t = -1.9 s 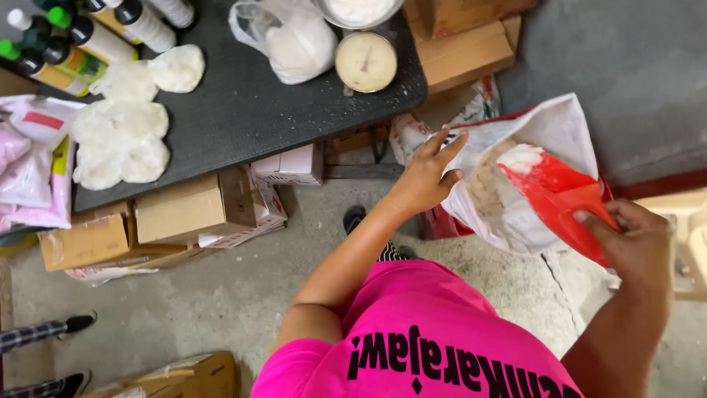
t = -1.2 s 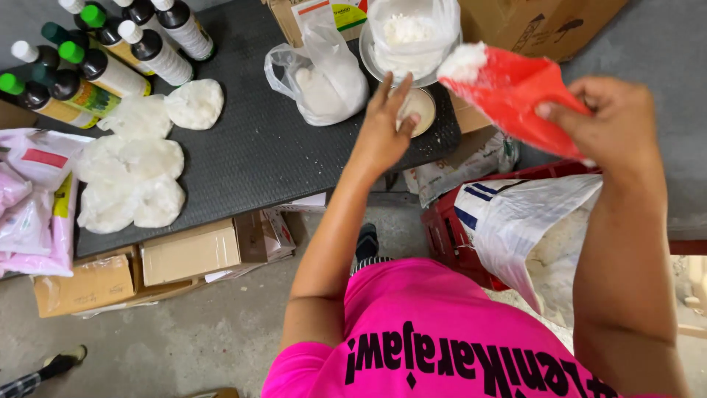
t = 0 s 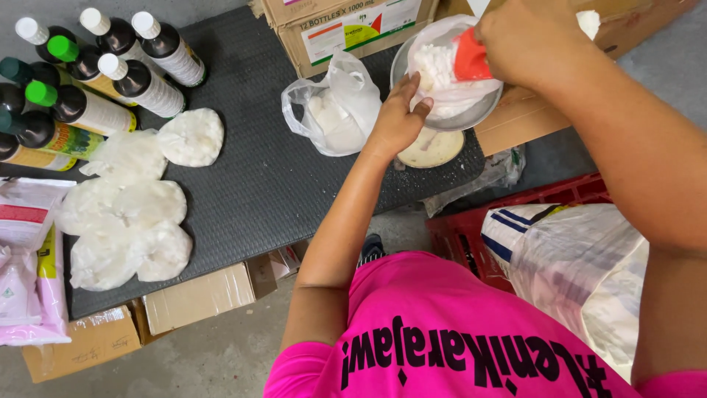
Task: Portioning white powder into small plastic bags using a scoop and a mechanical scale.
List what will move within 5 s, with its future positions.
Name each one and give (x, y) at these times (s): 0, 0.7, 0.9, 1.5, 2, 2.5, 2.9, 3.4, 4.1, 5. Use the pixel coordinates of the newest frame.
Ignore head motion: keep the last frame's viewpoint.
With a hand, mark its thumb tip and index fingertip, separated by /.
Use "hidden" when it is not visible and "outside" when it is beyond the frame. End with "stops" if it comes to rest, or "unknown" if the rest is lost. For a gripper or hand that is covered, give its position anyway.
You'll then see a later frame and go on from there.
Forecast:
red plastic scoop: (470, 57) (536, 75) (571, 117) outside outside outside (649, 332) (613, 306) (617, 302) (696, 283)
left hand: (428, 101)/(416, 74) (431, 138)/(409, 96) (479, 174)/(458, 126) (610, 290)/(601, 239) (639, 324)/(613, 273) (672, 334)/(676, 309) (612, 317)/(604, 290) (610, 315)/(605, 284) (606, 317)/(598, 282) (569, 243)/(555, 208)
right hand: (500, 57)/(493, 46) (559, 103)/(570, 103) (592, 144)/(600, 146) outside outside outside (658, 352)/(667, 341) (621, 326)/(629, 314) (634, 326)/(645, 314) outside

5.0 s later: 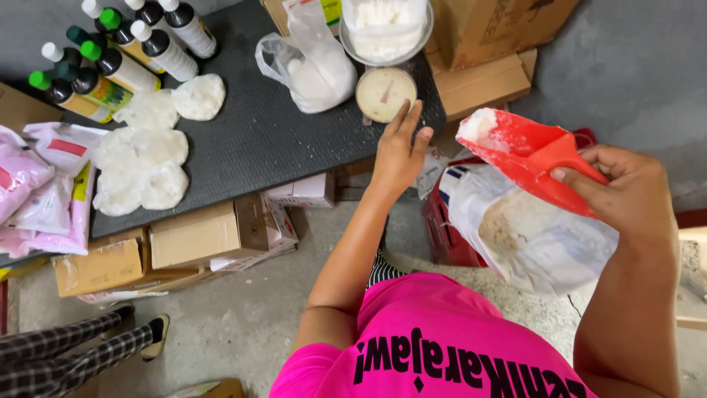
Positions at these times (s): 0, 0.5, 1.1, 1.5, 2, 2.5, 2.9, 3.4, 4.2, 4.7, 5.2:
red plastic scoop: (528, 155) (434, 15) (388, 8) outside (481, 51) (538, 135) (566, 193) (570, 233) (556, 252) (544, 227) (535, 234)
left hand: (429, 129)/(419, 102) (376, 75)/(375, 49) (377, 78)/(381, 64) (367, 66)/(370, 40) (398, 80)/(397, 51) (453, 160)/(457, 131) (487, 221)/(496, 193) (483, 256)/(495, 232) (478, 276)/(488, 250) (512, 265)/(509, 231) (520, 264)/(515, 231)
right hand: (559, 172)/(569, 171) (456, 22)/(473, 8) (407, 8)/(406, 5) (417, 11)/outside (501, 75)/(512, 73) (557, 159)/(571, 160) (588, 218)/(604, 219) (587, 260)/(595, 263) (565, 269)/(580, 258) (555, 247)/(559, 237) (544, 245)/(549, 236)

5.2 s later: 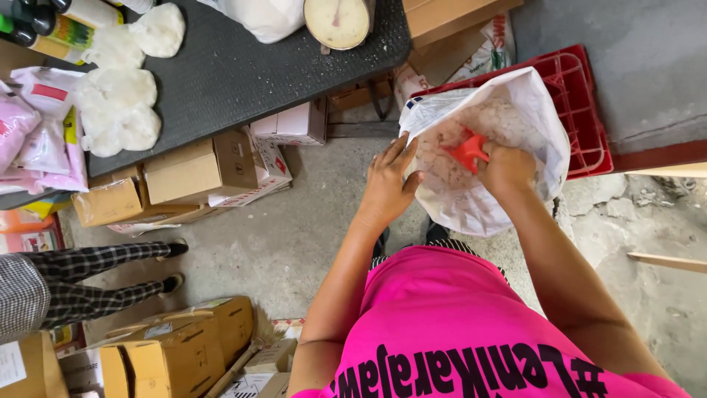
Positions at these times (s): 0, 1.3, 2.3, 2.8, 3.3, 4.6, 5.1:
red plastic scoop: (466, 149) (402, 68) outside outside outside (506, 158) (448, 162)
left hand: (421, 175)/(414, 140) (310, 82)/(298, 48) outside outside outside (430, 165)/(407, 115) (411, 161)/(451, 158)
right hand: (475, 161)/(481, 151) (437, 81)/(441, 64) outside outside outside (520, 177)/(524, 180) (456, 156)/(456, 164)

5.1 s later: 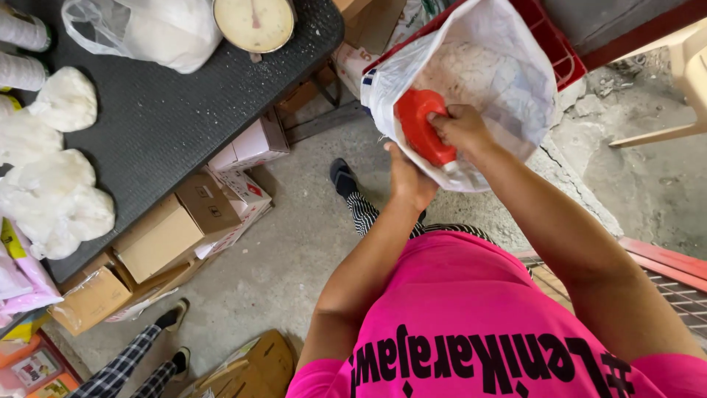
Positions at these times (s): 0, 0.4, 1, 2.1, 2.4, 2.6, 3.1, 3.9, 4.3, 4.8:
red plastic scoop: (423, 126) (442, 151) (463, 139) (448, 128) (429, 126) (424, 127) (437, 114) outside outside outside
left hand: (388, 141)/(426, 122) (384, 140)/(419, 123) (401, 156)/(428, 156) (397, 158)/(356, 128) (406, 159)/(370, 124) (413, 159)/(376, 128) (368, 142)/(324, 120) (230, 56)/(185, 36) outside outside
right hand: (429, 117)/(432, 125) (455, 157)/(463, 145) (498, 137)/(487, 125) (464, 140)/(464, 125) (443, 139)/(449, 127) (437, 140)/(443, 130) (455, 124)/(464, 112) outside outside outside

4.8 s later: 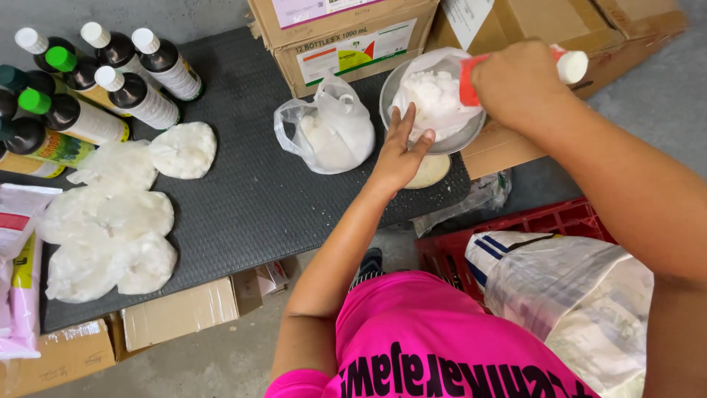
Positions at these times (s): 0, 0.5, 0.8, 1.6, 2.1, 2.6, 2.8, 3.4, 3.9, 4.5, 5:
red plastic scoop: (471, 82) (515, 72) (553, 136) outside (674, 360) (619, 327) (611, 328) (580, 315) (552, 302) (619, 351) (665, 355)
left hand: (430, 135)/(411, 106) (401, 134)/(381, 105) (444, 179)/(420, 141) (615, 327)/(603, 279) (625, 360)/(632, 332) (603, 366)/(596, 324) (600, 365)/(596, 324) (605, 369)/(600, 333) (601, 366)/(593, 327) (601, 360)/(603, 331) (613, 328)/(623, 299)
right hand: (491, 85)/(497, 86) (547, 101)/(566, 96) (570, 158)/(575, 162) outside (699, 396)/outside (633, 349)/(637, 342) (621, 348)/(627, 338) (588, 336)/(593, 325) (551, 309)/(558, 308) (643, 378)/(652, 373) outside

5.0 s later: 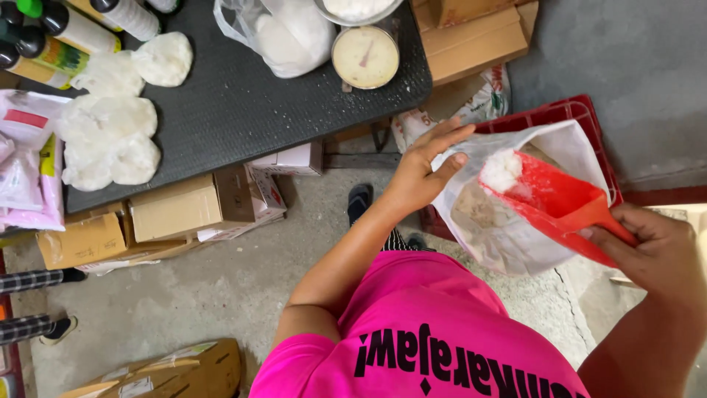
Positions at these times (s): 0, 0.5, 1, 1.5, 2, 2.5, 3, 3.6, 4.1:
red plastic scoop: (549, 202) (442, 41) outside outside outside (557, 114) (569, 244) (540, 228) (528, 206)
left hand: (466, 161)/(473, 130) (330, 57)/(322, 23) outside outside (330, 8)/outside (452, 128)/(458, 93) (512, 149)/(506, 127) (493, 185)/(493, 163) (496, 187)/(499, 165)
right hand: (590, 232)/(600, 233) (478, 55)/(485, 50) outside outside outside/(432, 0) (567, 149)/(573, 155) (574, 278)/(587, 283) (541, 249)/(553, 248) (528, 223)/(542, 224)

